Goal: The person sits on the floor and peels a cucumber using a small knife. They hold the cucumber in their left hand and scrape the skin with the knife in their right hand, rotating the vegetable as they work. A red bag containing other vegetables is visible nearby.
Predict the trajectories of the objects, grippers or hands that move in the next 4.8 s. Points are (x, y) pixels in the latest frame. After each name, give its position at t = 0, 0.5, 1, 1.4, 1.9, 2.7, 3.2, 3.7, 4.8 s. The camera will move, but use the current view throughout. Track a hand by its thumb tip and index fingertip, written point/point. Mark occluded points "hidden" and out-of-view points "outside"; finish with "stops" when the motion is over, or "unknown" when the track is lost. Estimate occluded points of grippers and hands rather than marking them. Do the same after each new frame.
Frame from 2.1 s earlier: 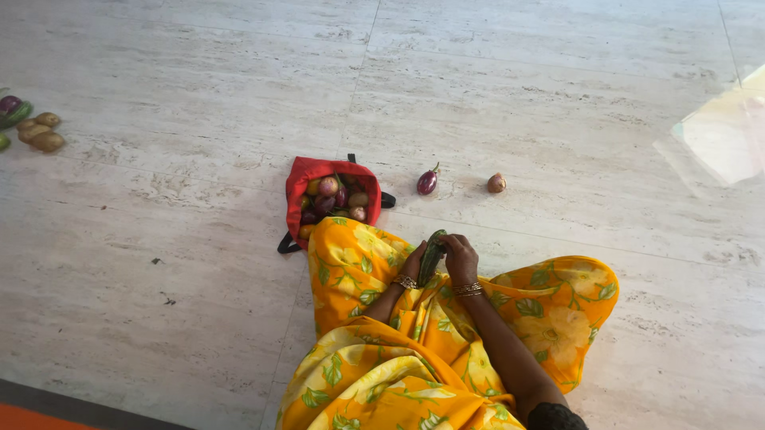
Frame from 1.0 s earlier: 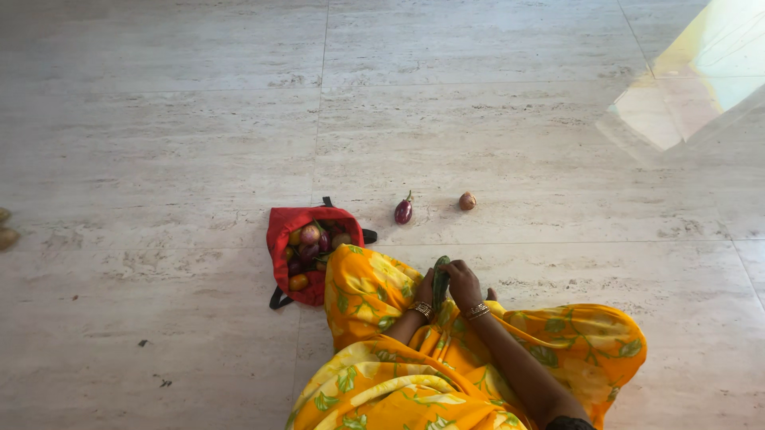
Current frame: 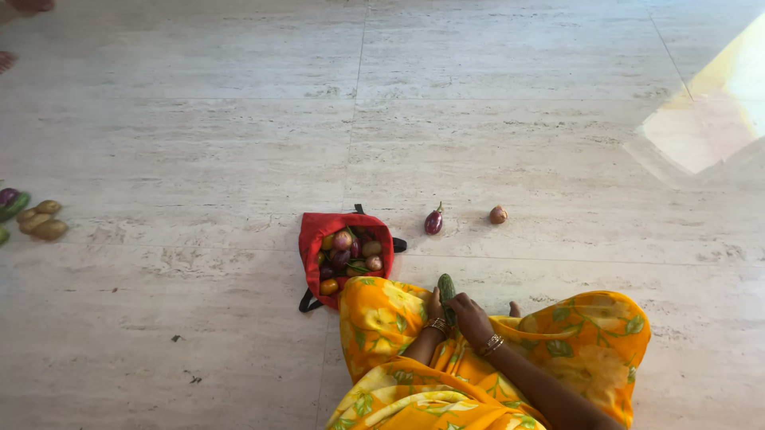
dark green cucumber: (447, 300) (442, 297) (441, 294) (441, 295) (437, 283) (453, 277) (448, 272) (445, 266) (447, 261)
left hand: (433, 276)/(454, 281) (429, 271)/(446, 278) (434, 268)/(451, 278) (432, 271)/(450, 283) (427, 264)/(442, 274) (441, 265)/(452, 264) (435, 260)/(447, 257) (432, 256)/(445, 259) (433, 249)/(447, 250)
right hand: (457, 312)/(446, 302) (451, 298)/(443, 289) (450, 289)/(443, 283) (453, 307)/(442, 300) (452, 299)/(441, 291) (474, 263)/(465, 255) (467, 262)/(460, 254) (462, 268)/(453, 262) (464, 297)/(452, 289)

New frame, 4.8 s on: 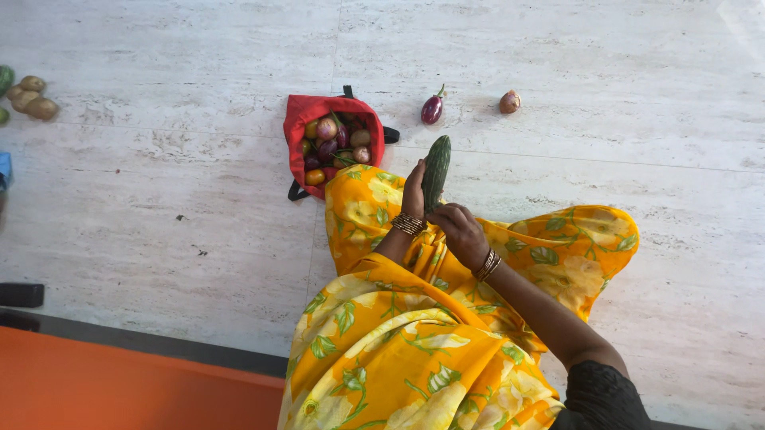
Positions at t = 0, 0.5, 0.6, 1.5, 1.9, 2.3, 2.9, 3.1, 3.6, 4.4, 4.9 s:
dark green cucumber: (435, 176) (436, 172) (431, 171) (435, 183) (433, 183) (427, 180) (427, 184) (433, 190) (425, 188) (437, 192) (436, 190)
left hand: (419, 161)/(435, 162) (419, 157)/(440, 158) (415, 156)/(437, 155) (420, 166)/(439, 171) (418, 166)/(437, 173) (414, 165)/(427, 172) (413, 168)/(430, 171) (419, 173)/(436, 181) (409, 173)/(430, 177) (422, 174)/(440, 177) (421, 174)/(439, 173)
right hand: (446, 223)/(431, 214) (452, 185)/(439, 182) (445, 213)/(433, 207) (456, 197)/(443, 190) (447, 210)/(435, 203) (443, 221)/(428, 213) (445, 215)/(429, 204) (451, 198)/(437, 189) (444, 211)/(426, 197) (460, 184)/(445, 167) (457, 193)/(438, 179)

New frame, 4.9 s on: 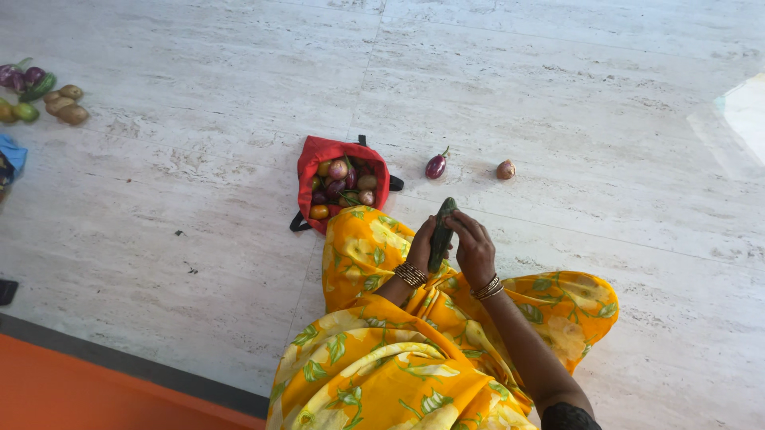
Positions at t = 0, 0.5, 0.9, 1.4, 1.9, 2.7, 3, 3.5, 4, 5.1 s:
dark green cucumber: (441, 234) (441, 231) (438, 222) (431, 215) (433, 217) (440, 225) (429, 230) stops
left hand: (429, 218)/(446, 220) (432, 216)/(444, 219) (428, 204)/(439, 206) (420, 200)/(433, 199) (423, 202)/(435, 198) (431, 210)/(442, 213) (423, 215)/(435, 220) (425, 219)/(438, 226) (429, 210)/(442, 222) (427, 208)/(440, 216)
right hand: (463, 236)/(448, 221) (459, 233)/(449, 222) (449, 246)/(436, 236) (443, 246)/(428, 236) (446, 245)/(432, 235) (459, 216)/(453, 207) (449, 234)/(440, 225) (451, 236)/(441, 227) (447, 234)/(437, 227) (437, 259)/(423, 248)

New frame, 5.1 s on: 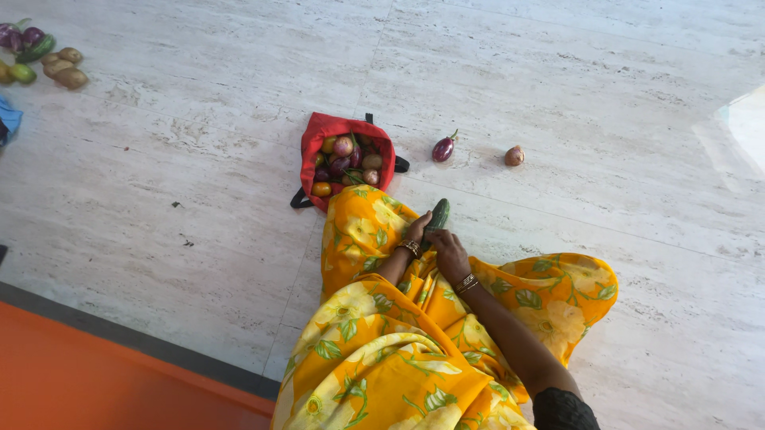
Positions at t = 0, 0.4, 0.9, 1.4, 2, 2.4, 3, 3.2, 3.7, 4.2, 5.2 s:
left hand: (435, 197)/(448, 206) (440, 206)/(452, 216) (442, 204)/(454, 213) (443, 204)/(455, 211) (443, 203)/(457, 214) (442, 206)/(455, 215) (444, 207)/(456, 207) (445, 202)/(457, 201) (447, 205)/(458, 203) (445, 215)/(459, 216) (444, 211)/(455, 212)
right hand: (441, 249)/(428, 237) (455, 234)/(445, 222) (458, 227)/(449, 217) (458, 221)/(450, 215) (456, 225)/(449, 216) (460, 227)/(448, 217) (464, 216)/(455, 209) (452, 241)/(441, 231) (457, 228)/(448, 220) (466, 218)/(460, 209) (457, 235)/(448, 225)

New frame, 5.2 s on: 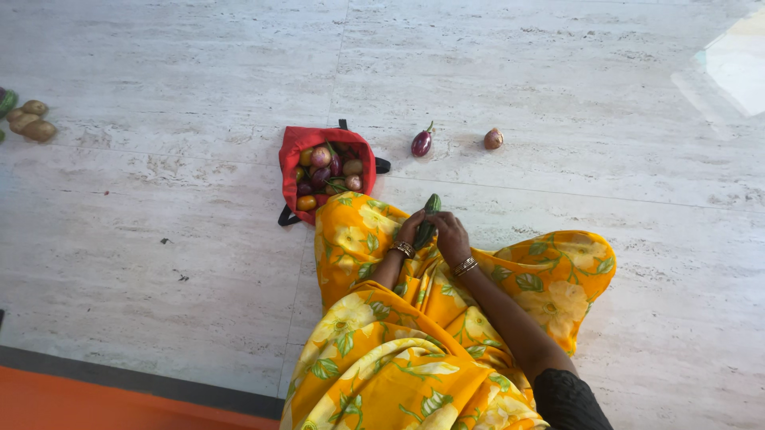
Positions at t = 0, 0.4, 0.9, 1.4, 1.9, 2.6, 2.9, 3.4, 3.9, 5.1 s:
right hand: (441, 227)/(430, 218) (434, 237)/(421, 227) (433, 240)/(421, 230) (435, 235)/(425, 225) (439, 222)/(434, 217) (443, 223)/(434, 215) (434, 233)/(423, 225) stops

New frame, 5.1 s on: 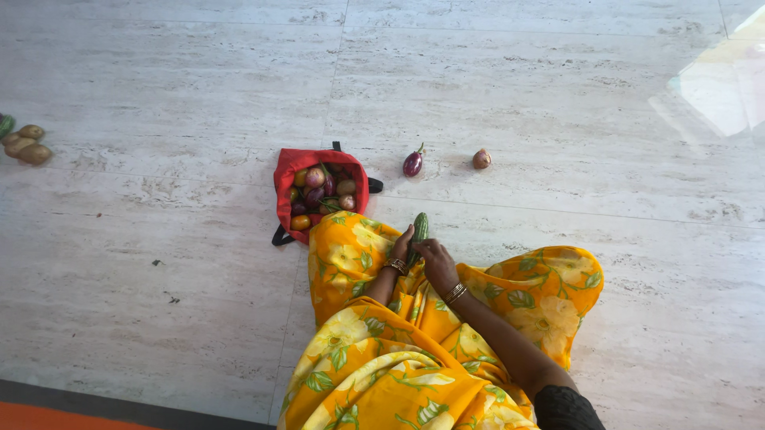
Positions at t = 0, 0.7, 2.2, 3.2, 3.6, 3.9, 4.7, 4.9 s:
left hand: (413, 217)/(428, 226) (413, 219)/(430, 225) (422, 225)/(438, 238) (411, 217)/(427, 229) (420, 219)/(435, 238) (418, 223)/(433, 238) (422, 225)/(435, 238) (411, 219)/(428, 230)
right hand: (428, 258)/(415, 247) (428, 261)/(415, 251) (441, 242)/(433, 234) (424, 255)/(414, 247) (434, 249)/(424, 240) (433, 250)/(424, 242) (438, 246)/(430, 236) (423, 264)/(411, 253)

